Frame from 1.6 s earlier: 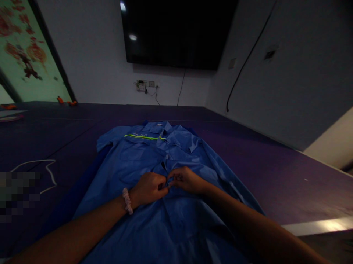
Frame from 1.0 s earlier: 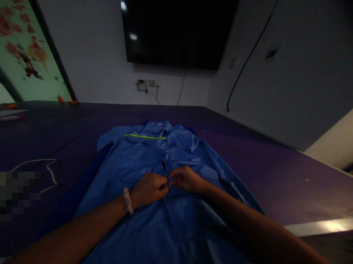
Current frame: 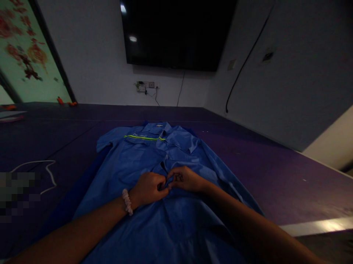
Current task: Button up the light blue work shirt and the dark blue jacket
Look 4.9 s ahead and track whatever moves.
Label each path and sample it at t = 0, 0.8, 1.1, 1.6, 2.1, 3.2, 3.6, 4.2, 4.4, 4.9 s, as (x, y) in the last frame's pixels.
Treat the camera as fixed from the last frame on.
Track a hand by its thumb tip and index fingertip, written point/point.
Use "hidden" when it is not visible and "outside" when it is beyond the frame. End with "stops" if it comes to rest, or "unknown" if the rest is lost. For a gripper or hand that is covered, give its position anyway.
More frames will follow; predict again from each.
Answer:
left hand: (167, 189)/(160, 192) (168, 190)/(160, 191) (169, 189)/(160, 191) (168, 189)/(160, 191) (164, 189)/(160, 192) (179, 198)/(165, 200) (177, 196)/(169, 198) (168, 195)/(165, 197) stops
right hand: (168, 187)/(167, 182) (168, 188)/(168, 182) (168, 187)/(168, 182) (170, 186)/(167, 183) (169, 185)/(167, 181) (179, 160)/(180, 160) (178, 160)/(180, 155) (170, 202)/(175, 197) (170, 199)/(172, 198) (168, 202)/(171, 197)

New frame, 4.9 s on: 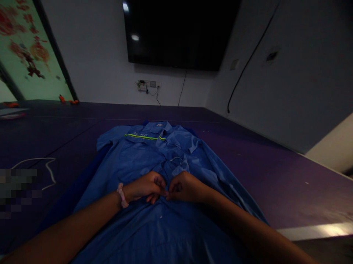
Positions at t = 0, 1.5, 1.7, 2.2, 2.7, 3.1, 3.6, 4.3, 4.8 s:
left hand: (169, 196)/(166, 195) (170, 197)/(165, 198) (170, 206)/(164, 198) (172, 205)/(163, 202) (171, 202)/(162, 202) (169, 202)/(162, 204) (170, 206)/(158, 204) (165, 205)/(160, 206) (165, 206)/(159, 206)
right hand: (167, 202)/(170, 197) (170, 200)/(173, 199) (171, 200)/(172, 199) (170, 200)/(171, 201) (168, 192)/(172, 194) (172, 201)/(169, 195) stops

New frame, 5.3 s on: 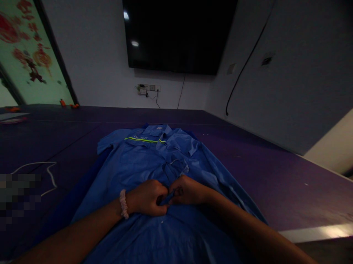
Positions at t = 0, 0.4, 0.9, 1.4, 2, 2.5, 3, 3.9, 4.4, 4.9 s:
light blue work shirt: (167, 172) (166, 171) (167, 171) (167, 172) (167, 172) (166, 172) (165, 173) (163, 170) (161, 165) (162, 165)
left hand: (166, 208)/(160, 207) (165, 207)/(159, 206) (164, 204)/(158, 205) (163, 205)/(159, 206) (164, 206)/(160, 207) (166, 220)/(158, 213) outside/(148, 263) (156, 155)/(159, 153) (158, 142)/(158, 144) (156, 143)/(159, 143)
right hand: (171, 207)/(169, 200) (171, 206)/(169, 201) (170, 202)/(167, 200) (170, 203)/(167, 201) (171, 205)/(170, 202) (178, 172)/(186, 186) (193, 201)/(191, 214) (170, 152)/(167, 150) (158, 137)/(165, 142) (164, 143)/(162, 145)

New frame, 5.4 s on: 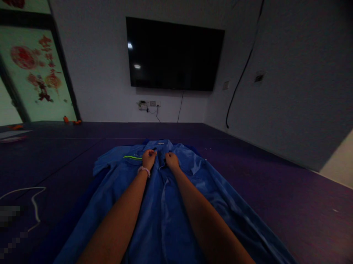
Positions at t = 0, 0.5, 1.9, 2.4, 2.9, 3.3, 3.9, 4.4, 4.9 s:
left hand: (155, 152)/(155, 152) (158, 155)/(160, 156) stops

